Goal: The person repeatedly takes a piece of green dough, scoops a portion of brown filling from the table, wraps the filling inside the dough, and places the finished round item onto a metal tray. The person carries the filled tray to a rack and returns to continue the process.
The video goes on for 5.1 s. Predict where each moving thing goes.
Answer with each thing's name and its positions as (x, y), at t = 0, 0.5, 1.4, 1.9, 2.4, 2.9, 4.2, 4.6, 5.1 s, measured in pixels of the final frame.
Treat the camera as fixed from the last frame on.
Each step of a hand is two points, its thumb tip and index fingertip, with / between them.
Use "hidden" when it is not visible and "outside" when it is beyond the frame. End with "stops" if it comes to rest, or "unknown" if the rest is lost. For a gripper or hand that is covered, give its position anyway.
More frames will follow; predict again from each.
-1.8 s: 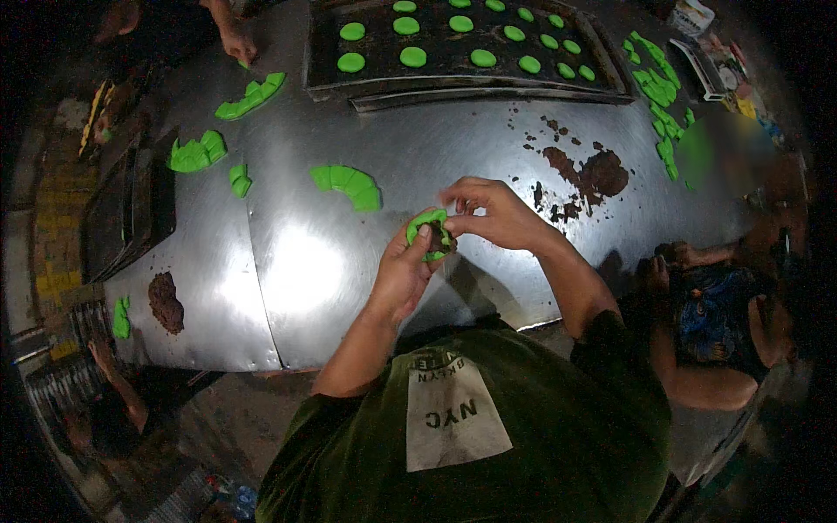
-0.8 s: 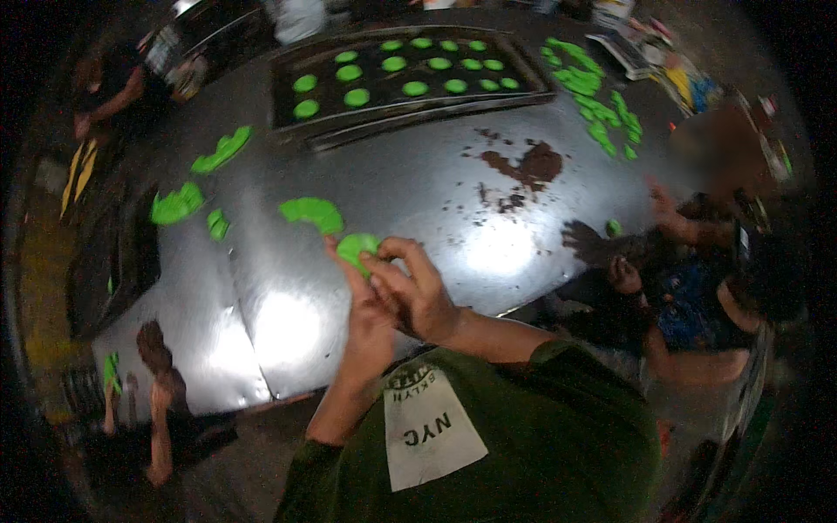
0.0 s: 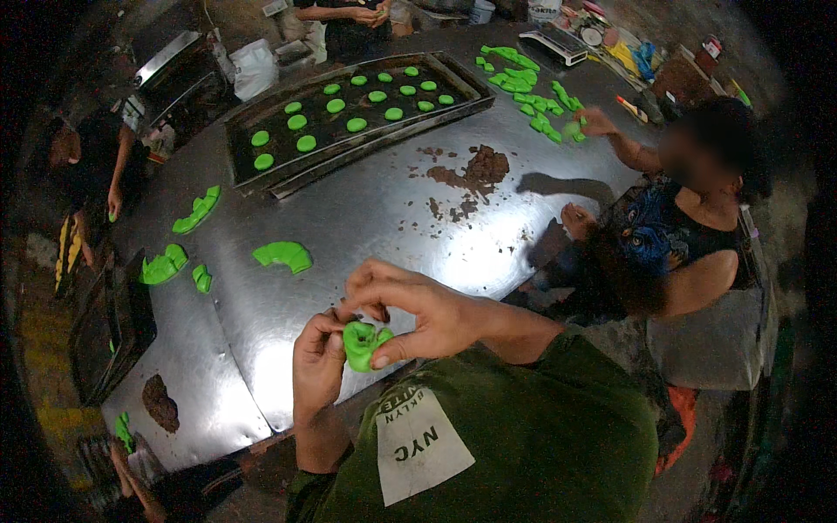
green dough piece: (365, 345) (340, 335) (394, 289) (421, 270) (353, 259) (224, 53) hidden hidden hidden
dark metal baking tray: (356, 105) (356, 105) (356, 105) (356, 105) (356, 105) (356, 105) (358, 171) (363, 180) (356, 266)
left hand: (334, 324)/(341, 323) (299, 301)/(334, 306) (329, 322)/(331, 325) (313, 286)/(311, 284) (332, 251)/(343, 252) (273, 291)/(272, 291) (260, 247)/(274, 248) (312, 288)/(312, 284) (388, 451)/(375, 441)
right hand: (372, 355)/(355, 330) (355, 346)/(346, 322) (363, 263)/(360, 249) (412, 219)/(401, 221) (350, 238)/(345, 244) (241, 71)/(235, 52) (360, 208)/(363, 192) (443, 125)/(436, 129) (479, 203)/(458, 204)

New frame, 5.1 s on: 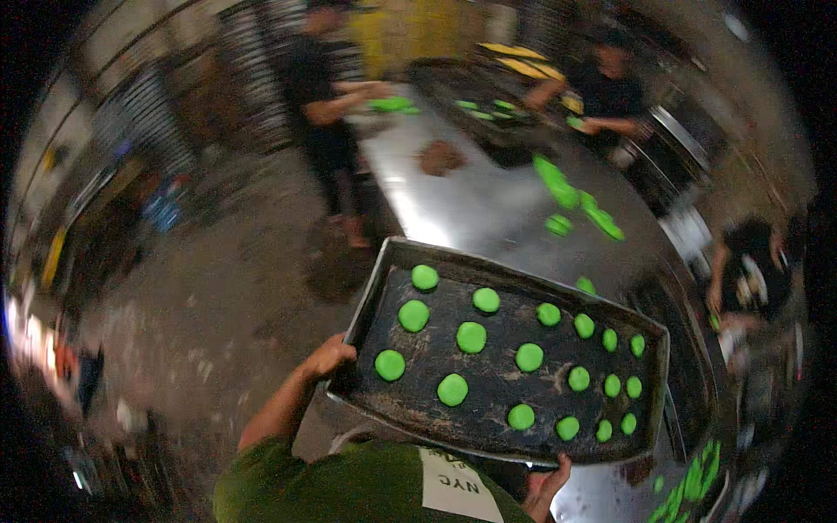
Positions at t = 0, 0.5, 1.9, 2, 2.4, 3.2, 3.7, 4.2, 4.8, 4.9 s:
dark metal baking tray: (510, 353) (185, 455) (37, 328) (35, 332) hidden hidden hidden hidden hidden hidden
left hand: (358, 357)/(367, 347) (159, 491)/(164, 478) (57, 388)/(61, 390) (57, 392)/(61, 395) (66, 420)/(68, 419) unknown
right hand: (566, 459)/(566, 442) outside/(402, 512) (55, 290)/(59, 291) (51, 294)/(55, 296) (38, 319)/(40, 320) unknown

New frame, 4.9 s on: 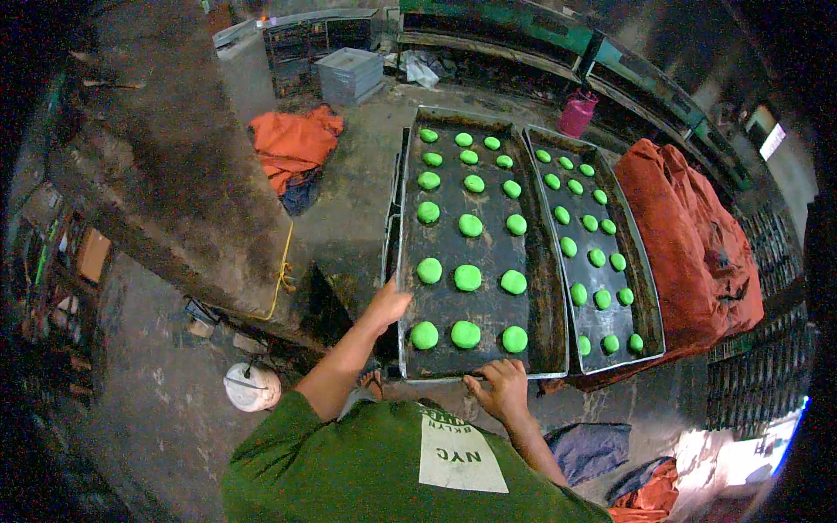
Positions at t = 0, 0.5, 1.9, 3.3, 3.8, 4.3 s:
dark metal baking tray: (476, 238) (460, 262) hidden hidden hidden hidden
left hand: (409, 295)/(408, 273) (354, 376)/(348, 362) (186, 484)/(193, 485) (61, 303)/(63, 305) (57, 278)/(59, 280) (61, 269)/(62, 271)
right hand: (468, 380)/(481, 375) (445, 418)/(442, 413) (149, 382)/(150, 380) (76, 276)/(79, 276) (73, 248)/(75, 249) (61, 254)/(62, 254)

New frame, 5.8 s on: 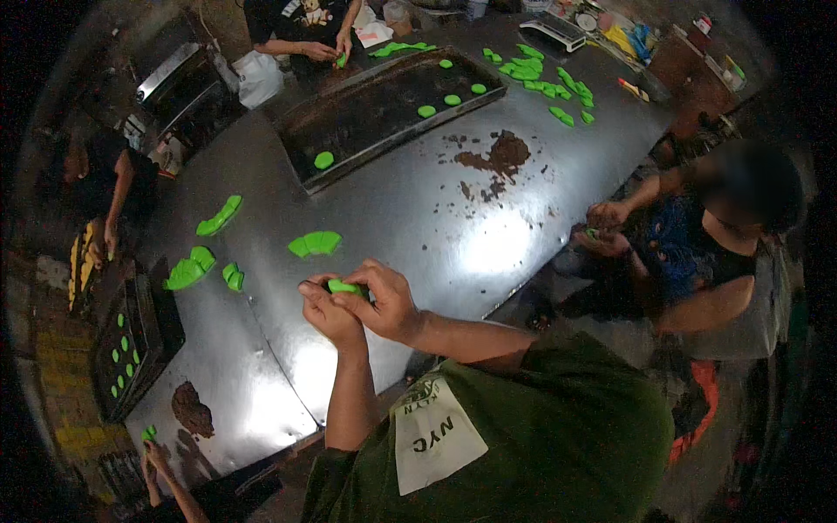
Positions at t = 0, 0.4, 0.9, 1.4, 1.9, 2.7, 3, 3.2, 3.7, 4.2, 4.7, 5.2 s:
green dough piece: (344, 286) (363, 272) (350, 264) (337, 257) (352, 259) (363, 220) (378, 236) (370, 252) (382, 240) (407, 282) (400, 303) (435, 268)
portion of brown filling: hidden hidden (478, 162) (454, 183) (363, 262) hidden hidden hidden hidden hidden hidden hidden
left hand: (305, 281)/(334, 285) (331, 278)/(358, 270) (329, 308)/(327, 310) (318, 258)/(331, 246) (350, 266)/(351, 253) (350, 225)/(362, 220) (373, 243)/(365, 234) (362, 264)/(352, 248) (363, 274)/(348, 255) (373, 268)/(386, 269) (345, 270)/(382, 269) (397, 274)/(413, 279)
right hand: (343, 299)/(350, 282) (373, 284)/(372, 275) (486, 170)/(481, 163) (462, 174)/(455, 178) (374, 268)/(365, 253) (373, 236)/(369, 227) (394, 255)/(381, 238) (383, 260)/(374, 233) (395, 245)/(387, 226) (412, 274)/(398, 263) (406, 302)/(398, 288) (433, 268)/(432, 267)

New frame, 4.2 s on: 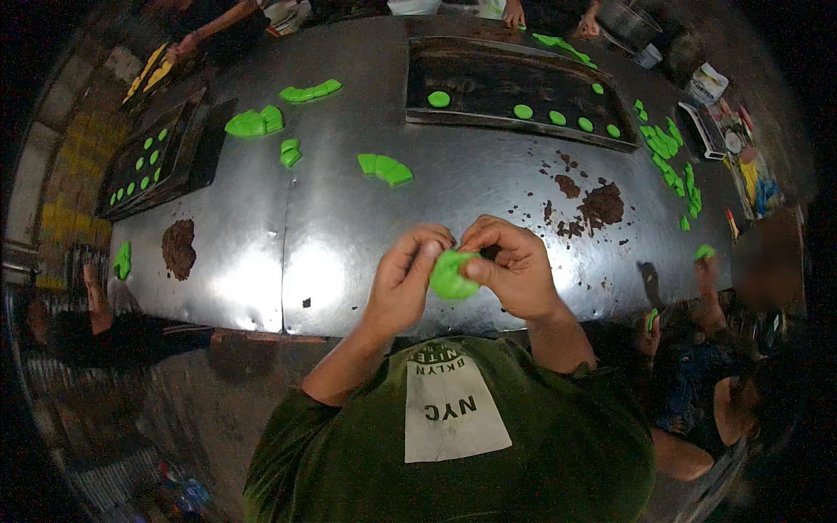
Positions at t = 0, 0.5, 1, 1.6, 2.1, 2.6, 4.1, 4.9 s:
green dough piece: (454, 275) (432, 284) (477, 266) (473, 283) (468, 283) (484, 105) stops
green dough piece: (368, 163) (368, 163) (368, 163) (368, 163) (368, 163) (357, 176) (431, 210) (441, 210)
portion of brown filling: hidden hidden hidden hidden hidden hidden (563, 186) (456, 213)
left hand: (431, 240)/(441, 248) (401, 221)/(435, 241) (440, 249)/(450, 261) (369, 259)/(375, 260) (348, 158)/(354, 167) (350, 183)/(343, 185) (421, 212)/(425, 215) (415, 195)/(447, 202)
right hand: (465, 272)/(459, 252) (440, 291)/(441, 273) (476, 266)/(475, 264) (456, 237)/(461, 218) (469, 281)/(470, 270) (477, 115)/(479, 107) (566, 204)/(571, 191) (465, 220)/(464, 210)

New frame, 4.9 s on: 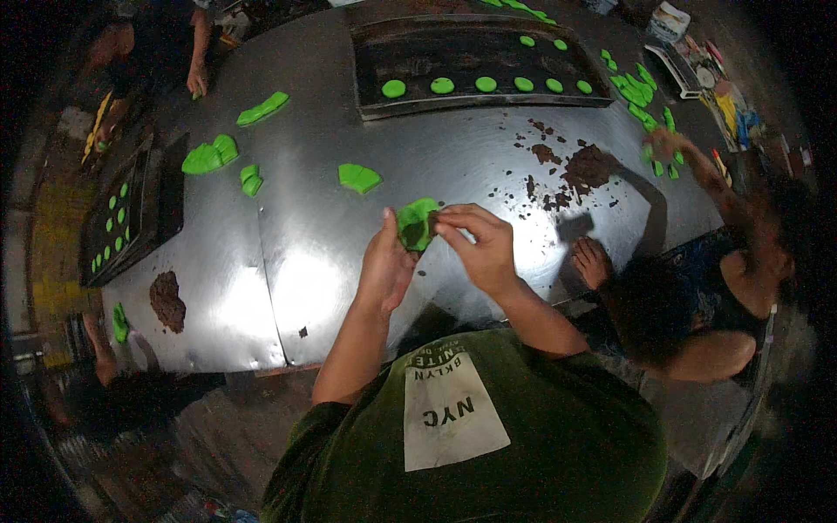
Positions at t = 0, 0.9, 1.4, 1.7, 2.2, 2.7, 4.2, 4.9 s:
green dough piece: (416, 224) (426, 190) (411, 197) (429, 255) (446, 312) (437, 294) (463, 272) (381, 63)
green dough piece: (349, 175) (349, 175) (349, 175) (349, 175) (349, 175) (349, 175) (354, 185) (294, 226)
left hand: (386, 210)/(422, 208) (421, 196)/(430, 190) (440, 253)/(388, 197) (406, 265)/(396, 226) (408, 276)/(431, 272) (394, 233)/(442, 249) (355, 177)/(347, 176) (296, 236)/(297, 227)
right hand: (445, 226)/(441, 215) (440, 228)/(430, 214) (421, 234)/(427, 202) (444, 262)/(446, 233) (451, 319)/(451, 289) (448, 298)/(443, 276) (468, 282)/(472, 268) (354, 165)/(350, 152)

